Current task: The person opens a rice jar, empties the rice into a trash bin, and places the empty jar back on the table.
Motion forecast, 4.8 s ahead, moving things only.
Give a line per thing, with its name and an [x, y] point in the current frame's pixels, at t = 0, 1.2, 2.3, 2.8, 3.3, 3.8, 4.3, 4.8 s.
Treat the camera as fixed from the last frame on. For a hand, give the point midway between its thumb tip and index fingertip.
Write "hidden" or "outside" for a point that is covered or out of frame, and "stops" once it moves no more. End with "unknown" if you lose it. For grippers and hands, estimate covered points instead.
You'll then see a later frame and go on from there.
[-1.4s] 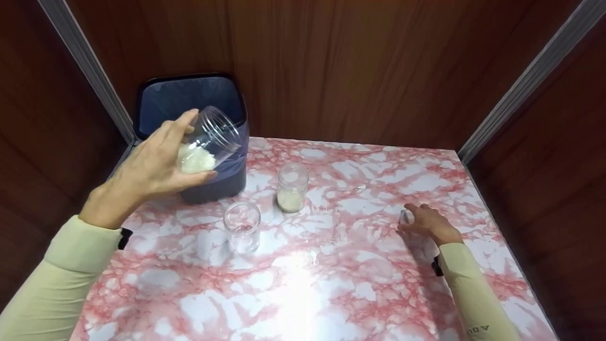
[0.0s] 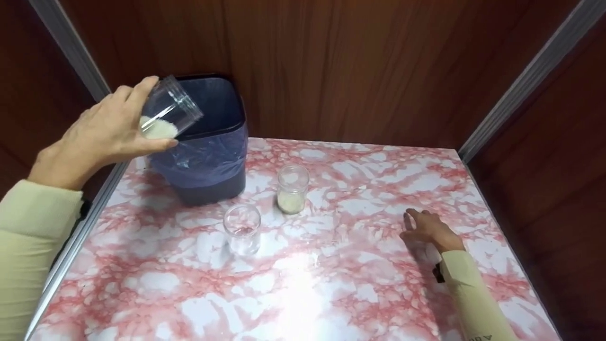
clear plastic rice jar: [168, 111] [163, 106] [169, 107] [172, 106] [177, 107] stops
left hand: [172, 110] [165, 106] [171, 106] [175, 104] [178, 105] [177, 106] [179, 105] [185, 99]

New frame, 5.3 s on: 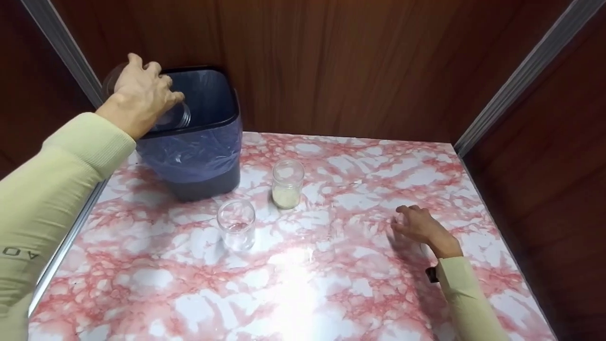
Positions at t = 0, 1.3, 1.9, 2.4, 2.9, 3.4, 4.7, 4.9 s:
clear plastic rice jar: [163, 107] [165, 99] [160, 90] [174, 104] [180, 143] [188, 186] [198, 218] [200, 218]
left hand: [172, 102] [160, 95] [156, 91] [169, 110] [179, 148] [187, 190] [197, 219] [198, 218]
right hand: [398, 214] [397, 214] [391, 211] [378, 205] [361, 187] [341, 175] [284, 168] [281, 167]

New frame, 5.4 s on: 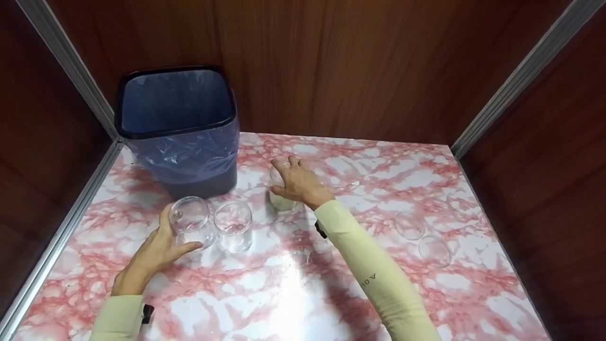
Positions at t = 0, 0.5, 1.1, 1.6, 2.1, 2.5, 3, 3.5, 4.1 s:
clear plastic rice jar: [281, 190] [286, 189] [282, 187] [276, 195] [285, 202] [287, 208] [285, 203] [284, 210] [286, 201]
clear round jar lid: [283, 171] [289, 169] [292, 167] [287, 180] [300, 193] [305, 200] [300, 193] [302, 202] [304, 194]
left hand: [192, 220] [191, 209] [232, 195] [281, 196] [288, 202] [293, 207] [293, 202] [293, 208] [295, 200]
right hand: [275, 172] [282, 166] [282, 164] [276, 177] [289, 177] [296, 183] [294, 177] [292, 194] [301, 178]

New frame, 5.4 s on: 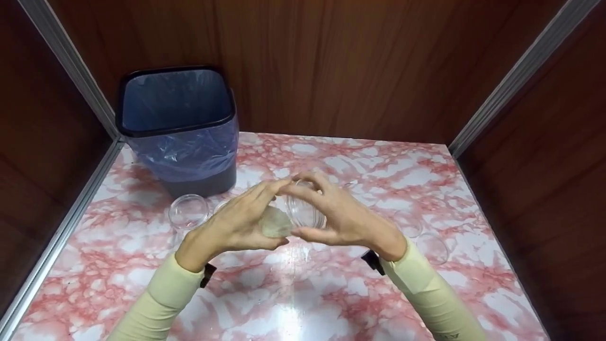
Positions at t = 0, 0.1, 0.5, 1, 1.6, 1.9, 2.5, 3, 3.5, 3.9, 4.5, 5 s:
clear plastic rice jar: [286, 211] [286, 213] [289, 201] [289, 201] [283, 214] [274, 200] [245, 161] [216, 133] [188, 115] [164, 104] [137, 90] [131, 85]
clear round jar lid: [306, 206] [306, 207] [310, 197] [309, 196] [308, 210] [323, 201] [347, 204] [370, 232] [390, 247] [394, 248] [398, 248] [400, 249]
left hand: [293, 208] [293, 209] [289, 189] [294, 200] [289, 212] [281, 199] [252, 161] [222, 135] [193, 118] [169, 105] [142, 92] [132, 90]
right hand: [291, 205] [293, 205] [307, 172] [301, 190] [301, 218] [318, 197] [345, 199] [369, 230] [384, 246] [390, 249] [393, 244] [399, 239]

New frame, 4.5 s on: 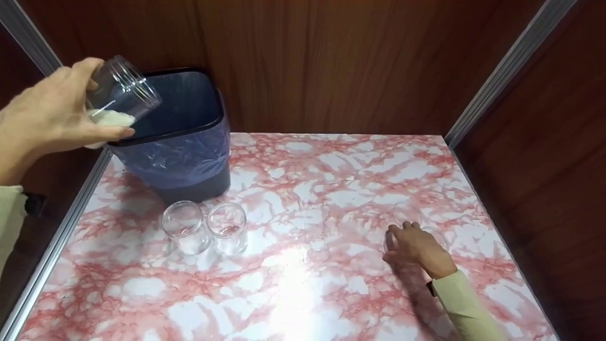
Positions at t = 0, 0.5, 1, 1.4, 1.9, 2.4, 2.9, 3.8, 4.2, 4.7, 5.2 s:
clear plastic rice jar: [118, 98] [112, 93] [118, 94] [119, 94] [118, 93] [121, 95] [129, 100] [141, 112] [136, 115] [137, 114] [142, 96]
left hand: [124, 99] [113, 97] [115, 97] [118, 98] [117, 95] [120, 98] [126, 94] [149, 107] [143, 114] [136, 107] [141, 98]

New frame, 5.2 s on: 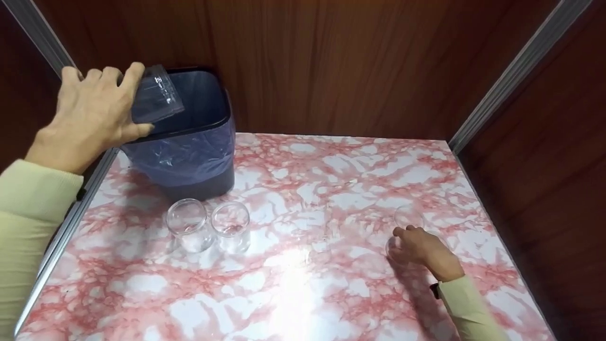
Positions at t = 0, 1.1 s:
clear plastic rice jar: [151, 96] [251, 194]
left hand: [150, 97] [253, 191]
right hand: [398, 242] [382, 227]

